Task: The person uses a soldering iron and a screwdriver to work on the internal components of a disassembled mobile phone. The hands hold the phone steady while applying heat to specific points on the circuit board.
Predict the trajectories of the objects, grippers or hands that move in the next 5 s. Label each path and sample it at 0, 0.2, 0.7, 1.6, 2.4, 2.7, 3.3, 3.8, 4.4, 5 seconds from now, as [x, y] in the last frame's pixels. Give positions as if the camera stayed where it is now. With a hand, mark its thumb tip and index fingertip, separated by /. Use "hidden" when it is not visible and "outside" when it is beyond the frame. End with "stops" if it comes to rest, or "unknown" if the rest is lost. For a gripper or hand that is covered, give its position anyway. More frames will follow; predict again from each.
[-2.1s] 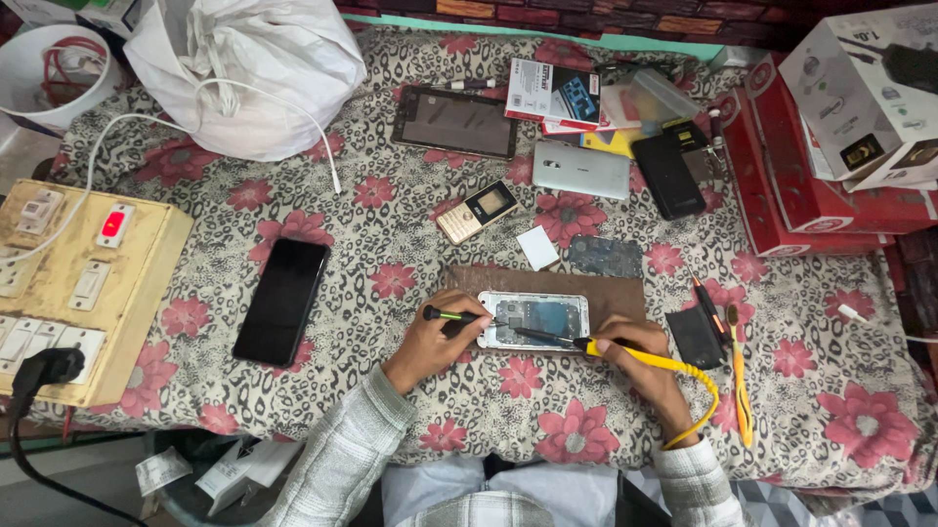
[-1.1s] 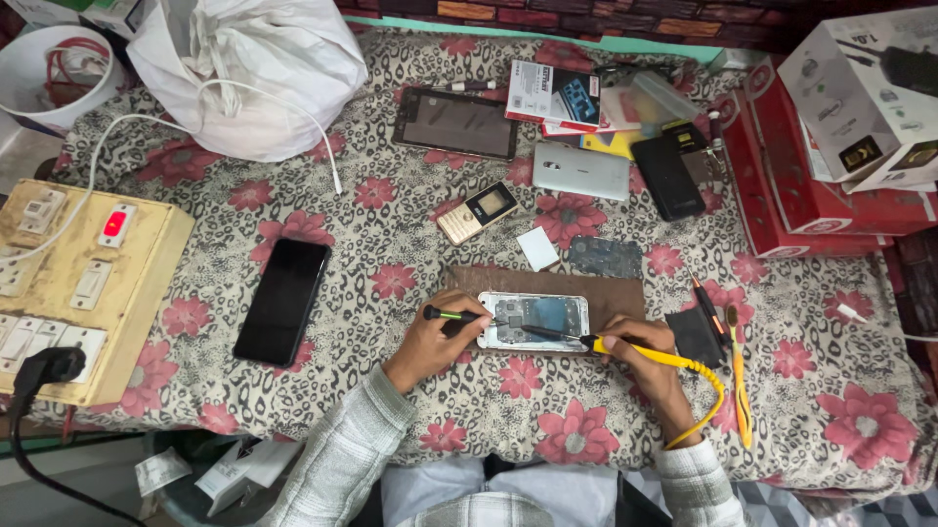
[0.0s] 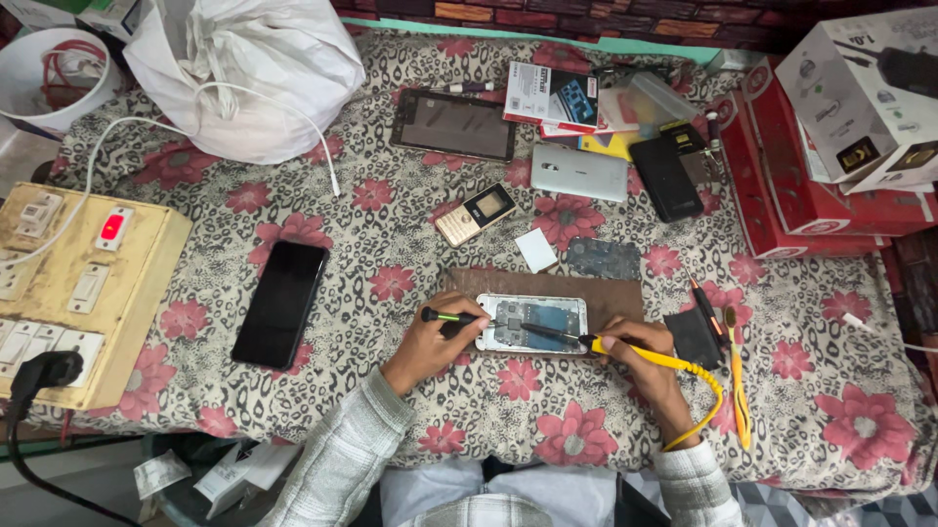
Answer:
left hand: [488, 324]/[481, 322] [488, 324]/[481, 322] [485, 326]/[479, 322] [487, 326]/[479, 323] [488, 325]/[481, 323] [488, 325]/[483, 320] [488, 329]/[484, 317] [487, 329]/[485, 316] [495, 338]/[501, 322] [486, 321]/[482, 319]

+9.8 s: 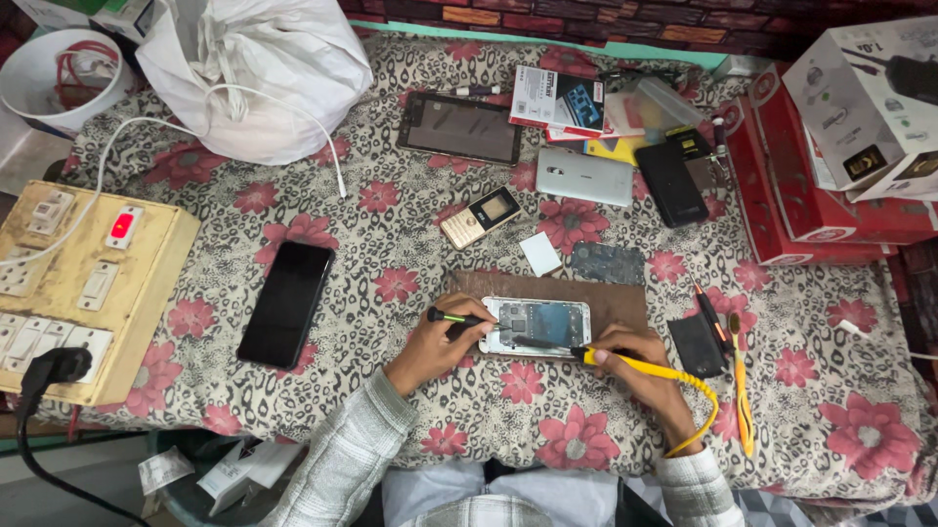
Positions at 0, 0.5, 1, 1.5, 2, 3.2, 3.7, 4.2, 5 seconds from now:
right hand: [598, 354]/[592, 355] [596, 355]/[591, 352] [611, 345]/[605, 347] [610, 346]/[605, 353] [610, 347]/[606, 356] [602, 340]/[595, 344] [601, 342]/[592, 343] [602, 347]/[597, 330] [606, 342]/[592, 333]

